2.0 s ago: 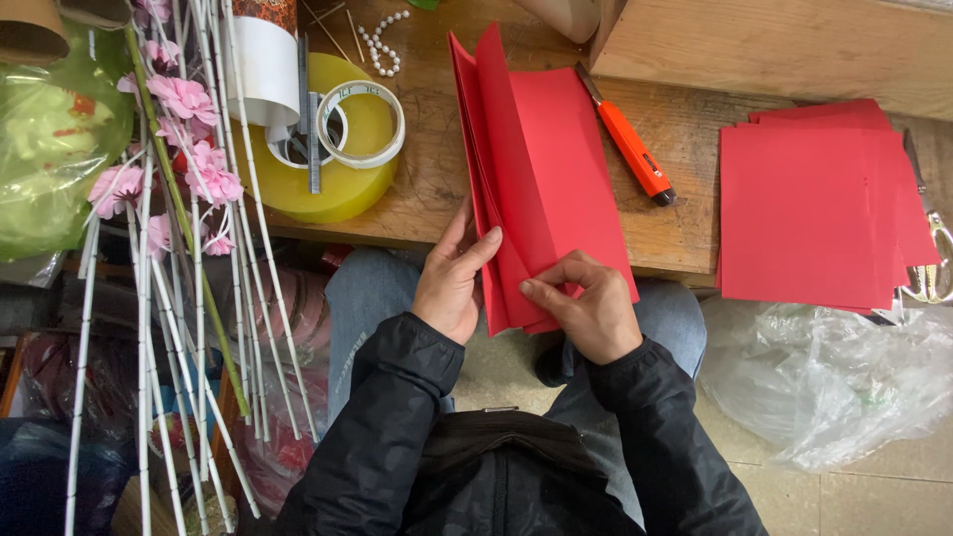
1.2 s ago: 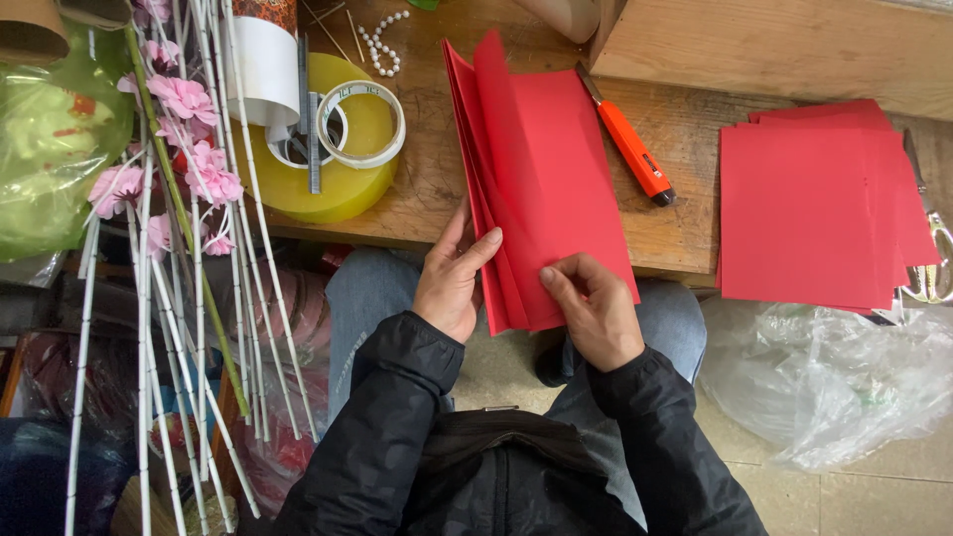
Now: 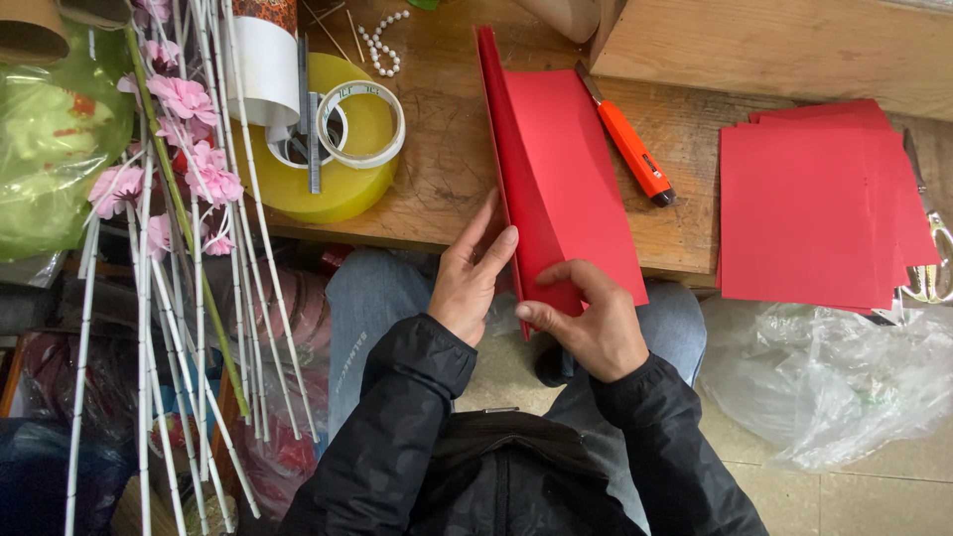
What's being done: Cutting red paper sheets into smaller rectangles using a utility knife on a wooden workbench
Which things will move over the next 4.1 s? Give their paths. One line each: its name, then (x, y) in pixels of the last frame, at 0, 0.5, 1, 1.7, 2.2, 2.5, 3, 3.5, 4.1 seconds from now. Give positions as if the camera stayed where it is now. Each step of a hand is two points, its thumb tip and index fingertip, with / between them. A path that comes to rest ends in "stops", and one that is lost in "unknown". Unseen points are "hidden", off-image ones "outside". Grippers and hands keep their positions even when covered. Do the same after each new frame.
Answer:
right hand: (520, 308)/(541, 273) (543, 288)/(547, 280) (563, 280)/(549, 263) (531, 299)/(541, 279) (557, 279)/(547, 267) (532, 298)/(549, 268) (559, 282)/(565, 278) (544, 299)/(541, 291) (546, 297)/(549, 294)

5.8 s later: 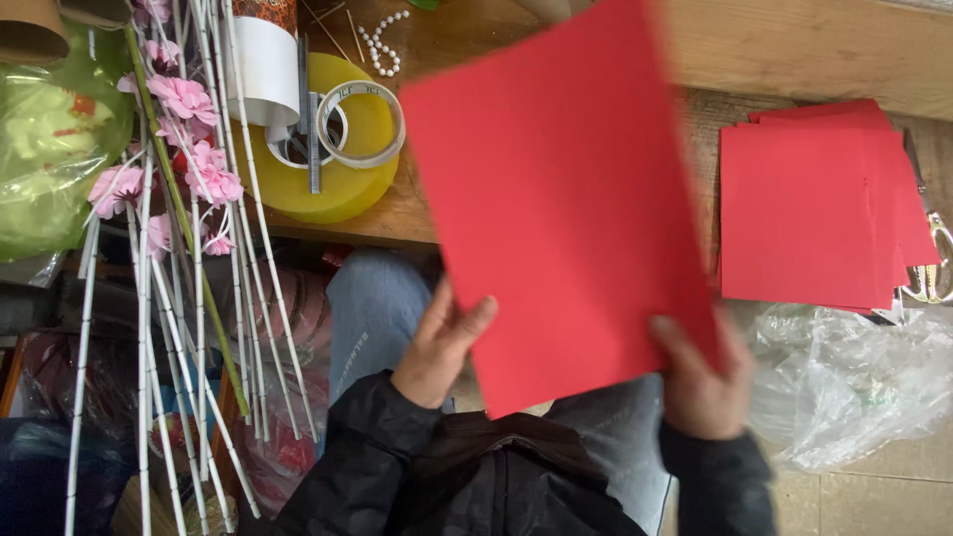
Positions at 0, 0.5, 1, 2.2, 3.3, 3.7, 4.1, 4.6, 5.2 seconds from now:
bundle of large red paper sheets: (558, 205) hidden hidden (924, 49) stops
stack of small red paper rectangles: (816, 208) (816, 208) (816, 208) (786, 189) (789, 196) (789, 196) (785, 209) stops
small red paper sheet: hidden hidden hidden hidden (767, 201) (767, 202) (802, 196) (801, 171) (624, 220)
left hand: (487, 302)/(487, 252) (448, 322)/(447, 303) (444, 314)/(445, 299) (453, 311)/(454, 296) (452, 313)/(454, 296) (453, 313)/(455, 298) (454, 314)/(456, 298) (537, 285)/(547, 267) (549, 239)/(572, 240)

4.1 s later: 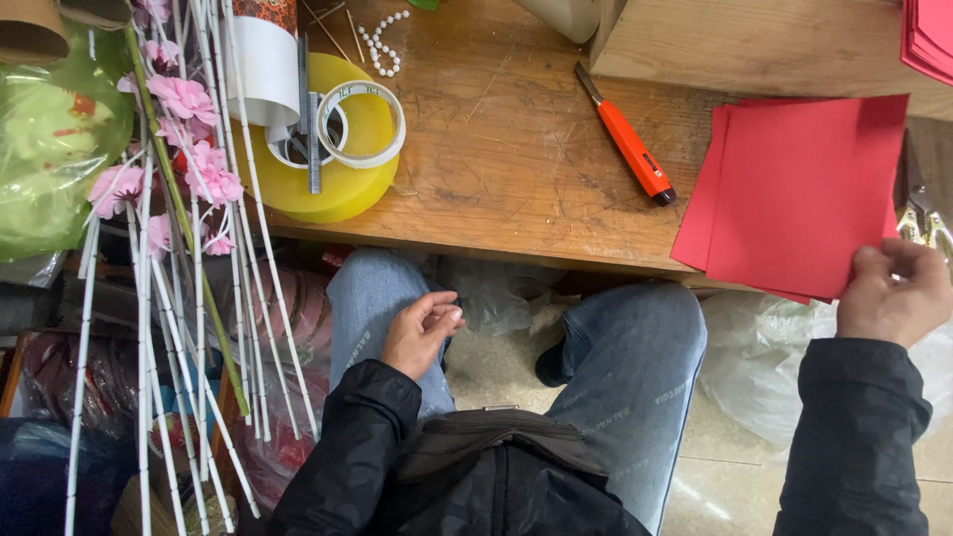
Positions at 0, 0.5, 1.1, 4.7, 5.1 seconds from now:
small red paper sheet: (804, 197) (804, 172) (627, 221) (504, 200) (506, 205)
left hand: (456, 314)/(457, 298) (540, 286)/(550, 268) (552, 240)/(576, 241) (461, 249)/(427, 208) (504, 321)/(484, 237)
right hand: (866, 253)/(882, 244) (827, 267)/(849, 259) (692, 291)/(693, 281) (822, 348)/(871, 298) (583, 299)/(606, 250)

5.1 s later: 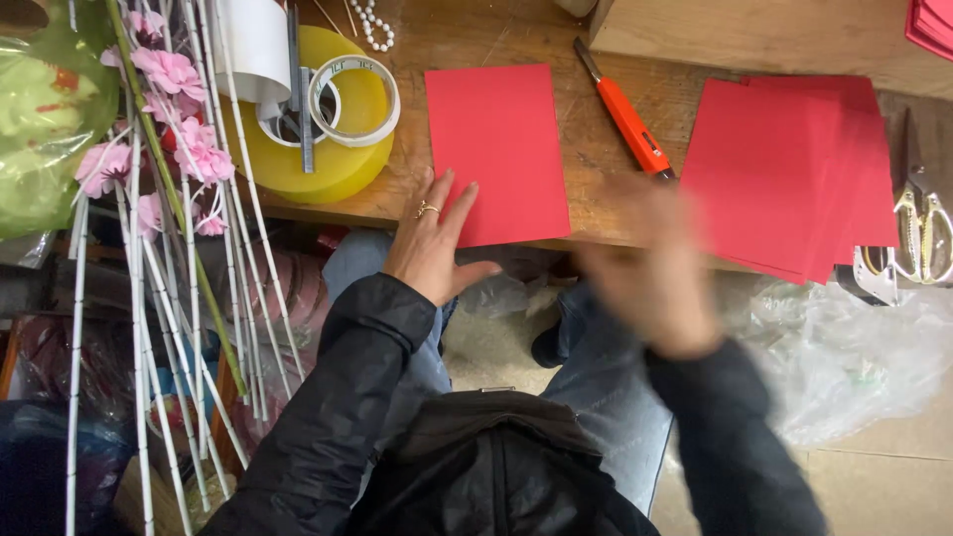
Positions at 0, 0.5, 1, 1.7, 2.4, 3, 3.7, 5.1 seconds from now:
small red paper sheet: (497, 153) (500, 153) (503, 147) (510, 126) stops
left hand: (495, 275)/(474, 187) (479, 247)/(476, 196) (481, 228)/(481, 223) (478, 190)/(481, 187) (536, 269)/(519, 195) (511, 270)/(519, 204) (501, 277)/(518, 205) (509, 280)/(519, 205)
right hand: (574, 242)/(598, 188) (528, 248)/(519, 202) (534, 229)/(535, 216) (536, 190)/(539, 180) (591, 211)/(600, 184) (511, 254)/(524, 203) (506, 259)/(524, 206) (533, 271)/(558, 212)

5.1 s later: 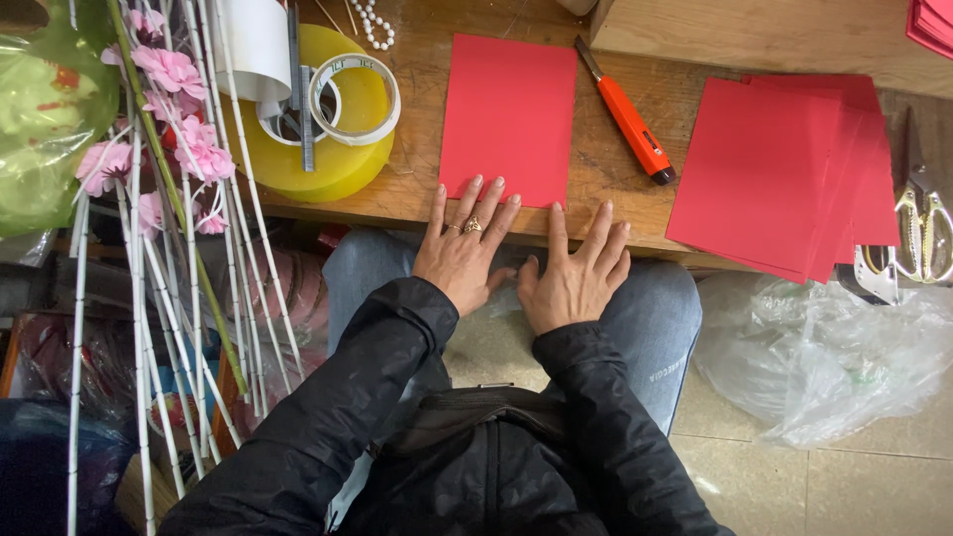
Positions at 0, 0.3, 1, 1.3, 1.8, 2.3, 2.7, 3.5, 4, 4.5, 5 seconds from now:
small red paper sheet: (508, 121) (508, 120) (508, 121) (509, 120) (512, 122) (479, 156) (481, 136) (502, 133) stops
left hand: (507, 274)/(516, 198) (501, 271)/(517, 198) (500, 281)/(513, 193) (451, 270)/(444, 176) (479, 269)/(451, 180) (471, 219)/(468, 226) (499, 199)/(513, 153) (483, 210)/(485, 204) (481, 197)/(479, 196) (481, 216)/(486, 190) (515, 251)/(488, 190)
right hand: (532, 265)/(556, 204) (535, 268)/(571, 202) (525, 267)/(540, 197) (539, 270)/(551, 200) (505, 254)/(512, 189) (513, 253)/(517, 231) (552, 226)/(568, 184) (535, 215)/(538, 205) (540, 193)/(544, 185) stops

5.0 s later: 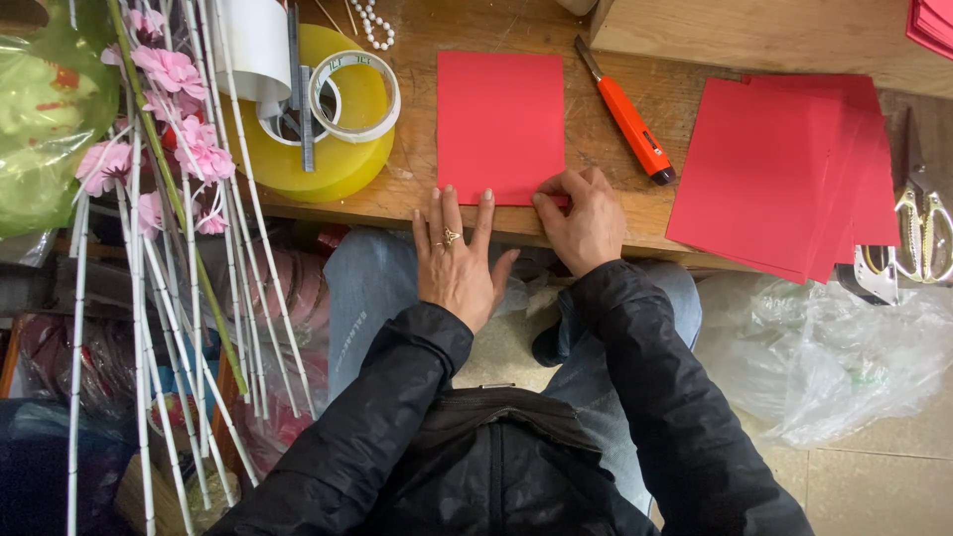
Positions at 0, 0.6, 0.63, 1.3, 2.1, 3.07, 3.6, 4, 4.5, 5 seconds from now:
small red paper sheet: (500, 128) (501, 129) (501, 129) (500, 129) (501, 129) (484, 170) (486, 141) (513, 132) stops
left hand: (516, 252)/(488, 191) (511, 258)/(489, 194) (511, 258)/(489, 195) (509, 257)/(486, 194) (516, 272)/(524, 199) (477, 225)/(469, 230) (530, 196)/(545, 157) (494, 216)/(502, 191) (484, 202)/(482, 203) (484, 199)/(481, 195)
right hand: (537, 199)/(543, 192) (523, 258)/(509, 191) (520, 257)/(507, 192) (532, 260)/(525, 192) (567, 265)/(566, 191) (569, 285)/(572, 223) (551, 224)/(558, 185) (560, 210)/(560, 202) (539, 209)/(543, 204) (541, 198)/(547, 189)

